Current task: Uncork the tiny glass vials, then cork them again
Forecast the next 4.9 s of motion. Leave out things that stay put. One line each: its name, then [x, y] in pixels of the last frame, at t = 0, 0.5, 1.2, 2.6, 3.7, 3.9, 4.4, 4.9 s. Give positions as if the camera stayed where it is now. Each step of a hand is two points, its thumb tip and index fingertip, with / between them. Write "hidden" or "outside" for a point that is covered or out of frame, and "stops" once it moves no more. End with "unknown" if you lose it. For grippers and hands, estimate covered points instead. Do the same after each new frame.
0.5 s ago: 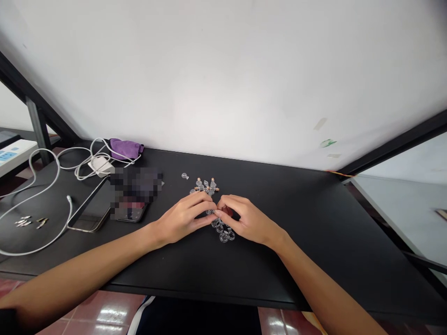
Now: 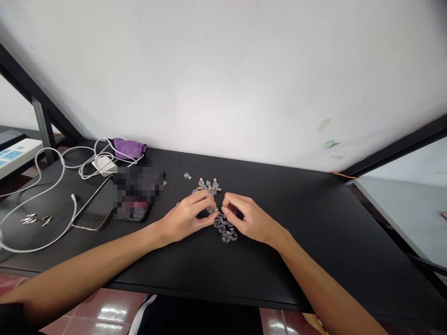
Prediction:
tiny clear glass vial: [212, 210] [212, 217] [213, 221] hidden hidden hidden hidden hidden
small tan cork: [223, 207] [241, 192] [239, 193] hidden hidden hidden hidden hidden
left hand: [217, 212]/[217, 212] [217, 220]/[219, 218] [217, 225]/[223, 224] [219, 225]/[218, 226] [219, 227]/[218, 228] stops
right hand: [224, 208]/[231, 214] [241, 190]/[247, 197] [239, 191]/[246, 199] [237, 200]/[242, 204] stops

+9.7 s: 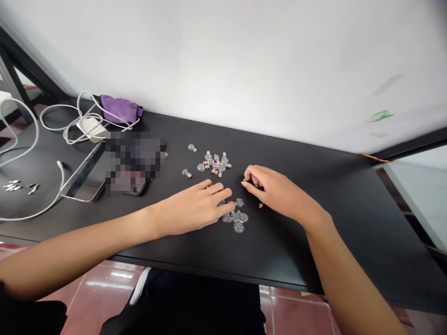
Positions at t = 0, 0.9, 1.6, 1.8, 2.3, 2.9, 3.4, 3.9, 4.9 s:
small tan cork: hidden hidden hidden hidden hidden hidden hidden [256, 196] [263, 202]
left hand: [219, 211]/[225, 207] [219, 211]/[225, 207] [220, 212]/[226, 208] [221, 211]/[227, 207] [223, 209]/[229, 208] [223, 206]/[230, 205] [224, 205]/[232, 204] [228, 210]/[234, 203] [216, 181]/[226, 178]
right hand: [246, 183]/[252, 186] [246, 183]/[251, 186] [246, 184]/[251, 187] [245, 183]/[252, 187] [246, 182]/[253, 187] [248, 184]/[253, 188] [245, 187]/[249, 190] [254, 198]/[255, 198] [243, 172]/[247, 180]

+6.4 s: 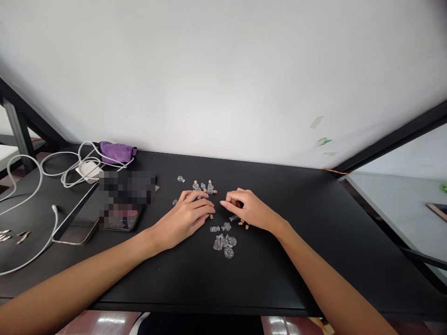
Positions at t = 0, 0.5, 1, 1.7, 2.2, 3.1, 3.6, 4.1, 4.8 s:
tiny glass vial with cork: [210, 216] [212, 216] [214, 220] [217, 224] [218, 225] hidden hidden hidden hidden
left hand: [208, 215]/[217, 214] [210, 216]/[217, 216] [210, 220]/[218, 221] [210, 225]/[219, 225] [209, 227]/[219, 225] [208, 229]/[220, 224] [207, 230]/[220, 224] stops

